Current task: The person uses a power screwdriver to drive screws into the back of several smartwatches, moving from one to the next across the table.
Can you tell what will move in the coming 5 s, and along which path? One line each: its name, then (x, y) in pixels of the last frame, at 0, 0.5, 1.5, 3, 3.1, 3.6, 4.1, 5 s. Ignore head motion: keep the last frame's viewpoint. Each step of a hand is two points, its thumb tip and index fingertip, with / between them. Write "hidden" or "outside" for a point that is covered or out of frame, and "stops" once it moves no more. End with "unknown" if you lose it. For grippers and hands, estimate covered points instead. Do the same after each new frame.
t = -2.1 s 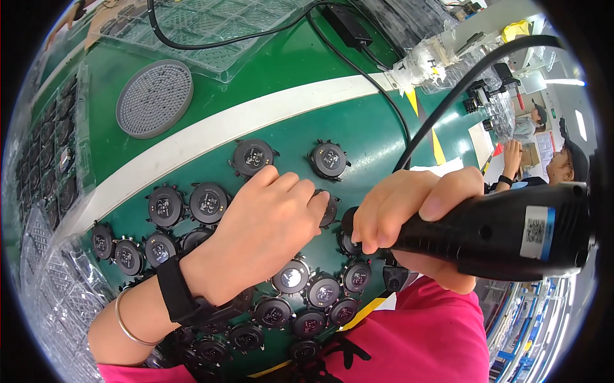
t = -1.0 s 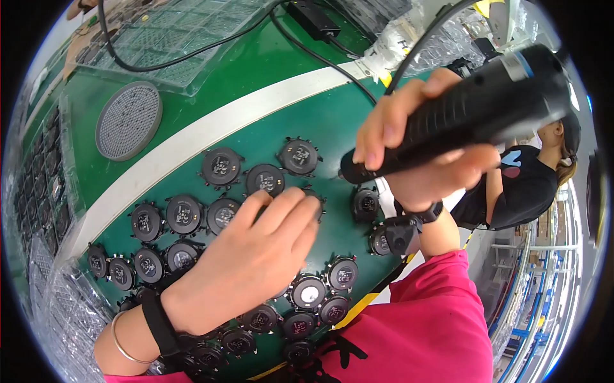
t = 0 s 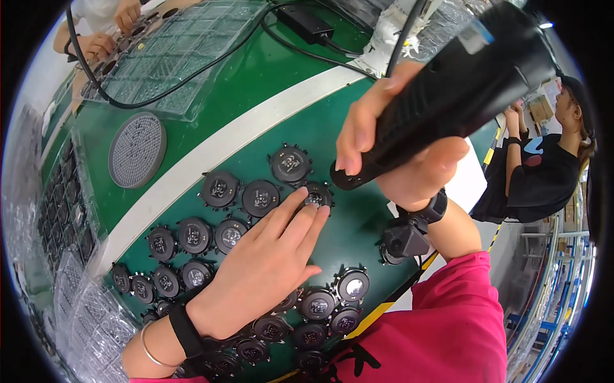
black power screwdriver: (443, 101) (439, 107) (447, 132) (445, 129) (445, 126) (453, 122) (438, 129) (438, 134)
black round smartwatch: (316, 198) (312, 201) hidden (319, 206) (320, 206) (308, 206) (305, 207) (303, 207)
right hand: (474, 152)/(370, 73) (475, 176)/(365, 77) (496, 220)/(388, 84) (462, 200)/(368, 89) (468, 196)/(371, 88) (525, 193)/(413, 79) (457, 223)/(355, 95) (481, 256)/(374, 121)

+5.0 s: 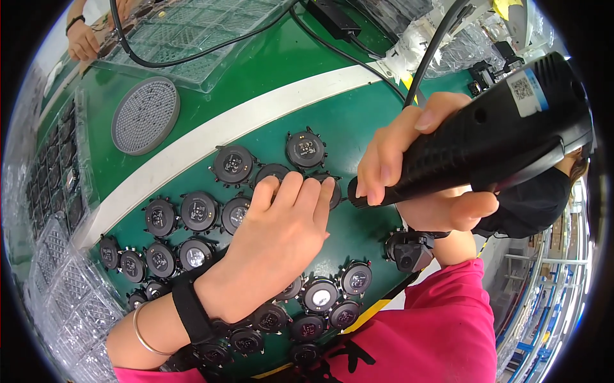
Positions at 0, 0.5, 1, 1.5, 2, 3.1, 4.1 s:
black power screwdriver: (475, 136) (477, 155) (446, 75) (436, 77) (429, 80) (471, 115) (478, 125)
black round smartwatch: (323, 191) (323, 192) (332, 192) (337, 192) (311, 171) stops
black round smartwatch: (396, 247) (396, 247) (396, 247) (396, 247) (396, 247) (359, 201) (353, 206)
left hand: (314, 232)/(322, 184) (311, 231)/(321, 184) (304, 237)/(320, 183) (302, 239)/(325, 188) (328, 291)/(373, 266) (312, 238)/(331, 199) (313, 236)/(332, 197)
right hand: (499, 248)/(419, 115) (499, 221)/(406, 100) (454, 78)/(413, 50) (438, 67)/(413, 47) (413, 61)/(404, 68) (489, 148)/(413, 71) (504, 189)/(400, 75)

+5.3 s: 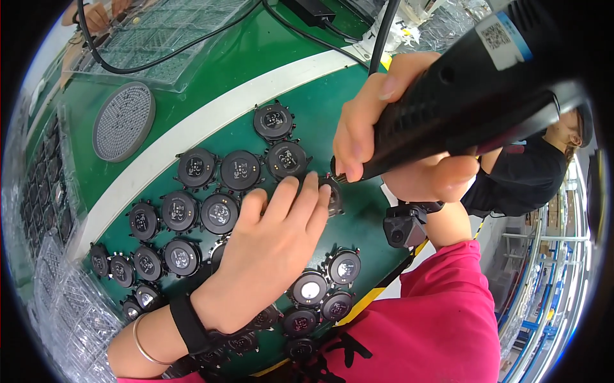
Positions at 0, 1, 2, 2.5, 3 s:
black power screwdriver: (460, 101) (457, 101) (455, 90) (464, 107) (442, 68)
left hand: (303, 226)/(313, 191) (295, 231)/(300, 207) (291, 235)/(293, 213) (291, 238)/(292, 223) (295, 230)/(299, 212)
right hand: (478, 183)/(363, 70) (470, 178)/(362, 75) (488, 179)/(345, 101) (494, 207)/(361, 103) (462, 123)/(384, 54)

